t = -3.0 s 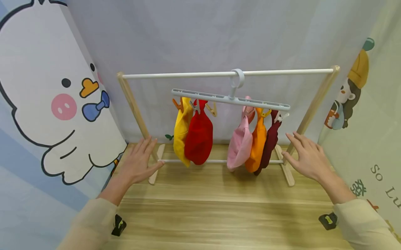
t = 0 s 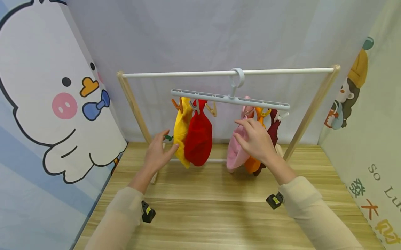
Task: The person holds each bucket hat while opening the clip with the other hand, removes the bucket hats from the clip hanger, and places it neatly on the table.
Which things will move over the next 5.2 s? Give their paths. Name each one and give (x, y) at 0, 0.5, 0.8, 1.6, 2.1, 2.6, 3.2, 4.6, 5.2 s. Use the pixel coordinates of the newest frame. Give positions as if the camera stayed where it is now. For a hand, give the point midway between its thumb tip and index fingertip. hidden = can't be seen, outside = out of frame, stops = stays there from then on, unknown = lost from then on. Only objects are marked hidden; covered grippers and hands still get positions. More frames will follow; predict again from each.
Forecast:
yellow bucket hat: (180, 133) (180, 133) (180, 133) (180, 133) (182, 133) (184, 137) (184, 141) (190, 152) (191, 154)
left hand: (173, 136) (174, 135) (176, 134) (178, 135) (180, 137) (183, 142) (184, 146) (192, 156) (193, 158)
right hand: (230, 128) (221, 127) (219, 127) (211, 126) (209, 123) (203, 120) (196, 120) (183, 123) (183, 124)

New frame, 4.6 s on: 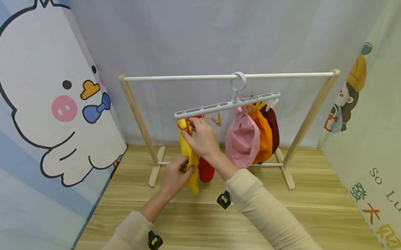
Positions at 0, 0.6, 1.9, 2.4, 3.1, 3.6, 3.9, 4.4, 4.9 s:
yellow bucket hat: (190, 156) (191, 159) (192, 165) (191, 167) (191, 170) (190, 179) (187, 179) (181, 177) (173, 174)
left hand: (191, 161) (193, 163) (190, 163) (189, 163) (189, 162) (187, 164) (184, 163) (178, 163) (169, 162)

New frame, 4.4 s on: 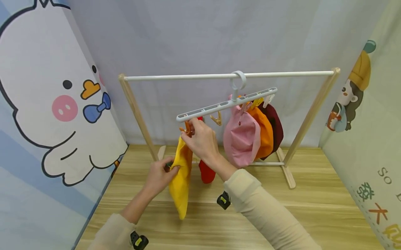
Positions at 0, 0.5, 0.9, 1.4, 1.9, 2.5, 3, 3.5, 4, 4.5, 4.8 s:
yellow bucket hat: (181, 176) (173, 173) (166, 170) (155, 174) (146, 180) (135, 186) (127, 190) (119, 193) (121, 198) (127, 192) (128, 183)
left hand: (178, 162) (169, 161) (162, 159) (151, 162) (142, 166) (132, 171) (124, 173) (117, 175) (120, 178) (128, 181) (130, 182)

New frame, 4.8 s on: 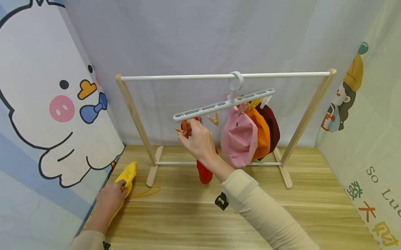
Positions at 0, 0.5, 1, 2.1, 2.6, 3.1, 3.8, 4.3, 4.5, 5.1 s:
yellow bucket hat: (126, 184) (118, 185) (114, 189) (114, 194) (114, 194) (111, 195) (110, 198) stops
left hand: (128, 183) (131, 185) (134, 188) (140, 195) (140, 196) (140, 197) (141, 190) (146, 181) (150, 178) (159, 172)

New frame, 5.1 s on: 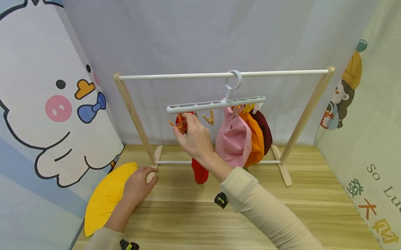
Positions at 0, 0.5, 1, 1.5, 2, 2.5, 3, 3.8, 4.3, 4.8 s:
red bucket hat: (200, 170) (200, 170) (200, 170) (200, 170) (200, 170) (200, 170) (200, 170) (200, 170) (204, 147) (203, 147)
left hand: (158, 171) (163, 169) (166, 166) (173, 163) (181, 160) (188, 156) (196, 151) (199, 148) (199, 150) (196, 151)
right hand: (177, 123) (178, 123) (184, 121) (193, 118) (198, 119) (199, 121) (199, 121) (197, 122) stops

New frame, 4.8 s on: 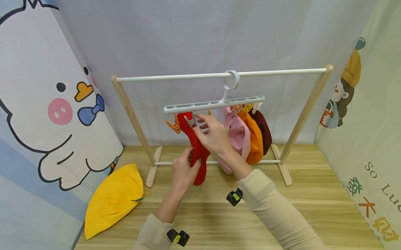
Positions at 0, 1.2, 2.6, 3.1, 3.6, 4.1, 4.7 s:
red bucket hat: (199, 149) (197, 153) (197, 153) (197, 154) (202, 188) (195, 184) (188, 185)
left hand: (195, 152) (194, 160) (196, 162) (195, 161) (194, 164) (190, 164) (184, 165)

